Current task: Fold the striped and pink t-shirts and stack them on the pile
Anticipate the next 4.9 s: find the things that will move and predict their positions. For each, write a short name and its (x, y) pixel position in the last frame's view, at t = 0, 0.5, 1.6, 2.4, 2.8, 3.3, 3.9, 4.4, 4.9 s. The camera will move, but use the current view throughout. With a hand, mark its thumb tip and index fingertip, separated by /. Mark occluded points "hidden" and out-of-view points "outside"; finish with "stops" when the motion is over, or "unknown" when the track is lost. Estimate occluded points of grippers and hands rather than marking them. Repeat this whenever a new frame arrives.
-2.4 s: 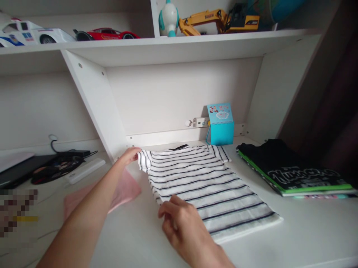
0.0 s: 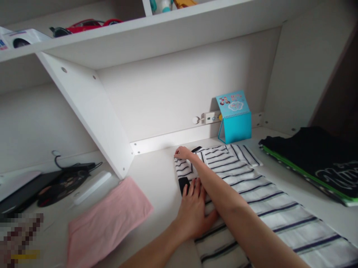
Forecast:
white t-shirt with black stripes: (249, 197) (250, 200) (242, 209) (241, 210) (227, 220) (228, 217) (234, 217) (229, 213) (239, 229)
left hand: (219, 212)/(208, 183) (220, 213)/(208, 184) (223, 214)/(205, 182) (223, 214)/(205, 183) (222, 213)/(207, 187) (223, 214)/(206, 182) (229, 224)/(236, 208) unknown
right hand: (175, 155)/(176, 151) (172, 158)/(171, 153) (244, 151)/(248, 150) (231, 146)/(225, 140) (189, 175)/(185, 169) outside/(271, 254) (207, 164)/(204, 159) (195, 159)/(194, 152) (196, 183)/(192, 172)

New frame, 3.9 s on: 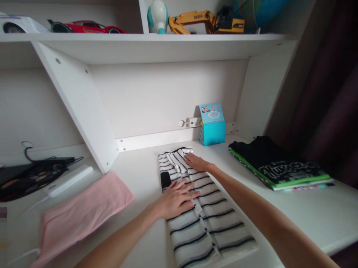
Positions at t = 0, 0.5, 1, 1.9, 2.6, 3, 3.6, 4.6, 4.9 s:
white t-shirt with black stripes: (200, 201) (199, 201) (202, 208) (202, 229) (192, 188) (192, 189) (203, 160) (202, 211) (204, 202)
right hand: (186, 162)/(184, 157) (176, 157)/(177, 151) (174, 176)/(172, 167) (258, 226)/(244, 214) (199, 162)/(199, 158) (201, 165)/(202, 160) (194, 203)/(175, 201) (196, 194)/(196, 176) (210, 183)/(211, 170)

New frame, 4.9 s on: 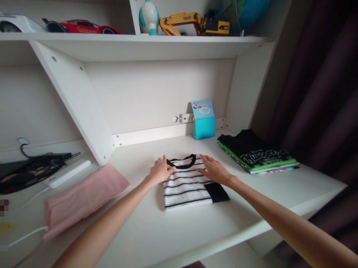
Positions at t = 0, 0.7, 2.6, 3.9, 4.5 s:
white t-shirt with black stripes: (190, 182) (194, 180) (242, 144) stops
pink t-shirt: (85, 197) (85, 197) hidden (218, 196) (180, 152)
left hand: (175, 167)/(166, 157) (181, 184)/(174, 170) unknown
right hand: (198, 169)/(200, 159) (212, 168)/(206, 161) (207, 151)/(203, 148) (230, 117)/(230, 123) (242, 155)/(232, 150)

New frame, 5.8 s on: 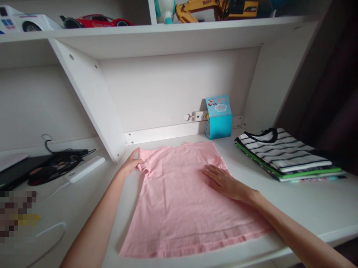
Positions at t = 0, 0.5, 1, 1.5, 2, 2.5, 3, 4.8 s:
left hand: (143, 162)/(141, 152) (132, 157)/(132, 149) (166, 165)/(165, 157) (165, 165)/(164, 157) (165, 165)/(164, 158) (166, 166)/(164, 158) (163, 157)/(162, 154) unknown

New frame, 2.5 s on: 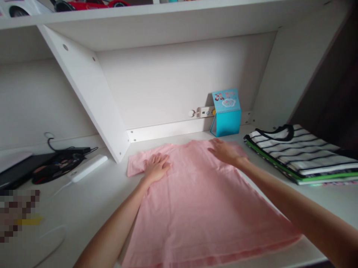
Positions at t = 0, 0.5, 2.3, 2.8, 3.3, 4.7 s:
pink t-shirt: (199, 203) (195, 197) hidden (203, 196) (216, 190) (213, 196)
left hand: (170, 165)/(168, 156) (167, 155)/(166, 152) unknown
right hand: (211, 149)/(211, 142) (195, 149)/(194, 143) unknown

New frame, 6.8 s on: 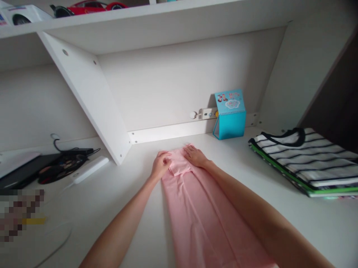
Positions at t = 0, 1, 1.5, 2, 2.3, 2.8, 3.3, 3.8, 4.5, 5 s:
pink t-shirt: (204, 208) (209, 217) (202, 217) (204, 220) (206, 218) (202, 222) (202, 201) (195, 189) (203, 150) (201, 190)
left hand: (170, 160)/(172, 155) (184, 167)/(177, 155) (189, 170)/(183, 158) outside outside/(206, 267) outside (173, 185)/(177, 183) (171, 169)/(171, 168) (168, 143)/(169, 135) (199, 229)/(208, 211)
right hand: (185, 154)/(184, 148) (189, 165)/(189, 155) outside/(236, 236) outside/(239, 247) outside outside/(230, 251) (217, 178)/(228, 184) (202, 159)/(203, 158) (218, 152)/(213, 134) (211, 179)/(202, 170)

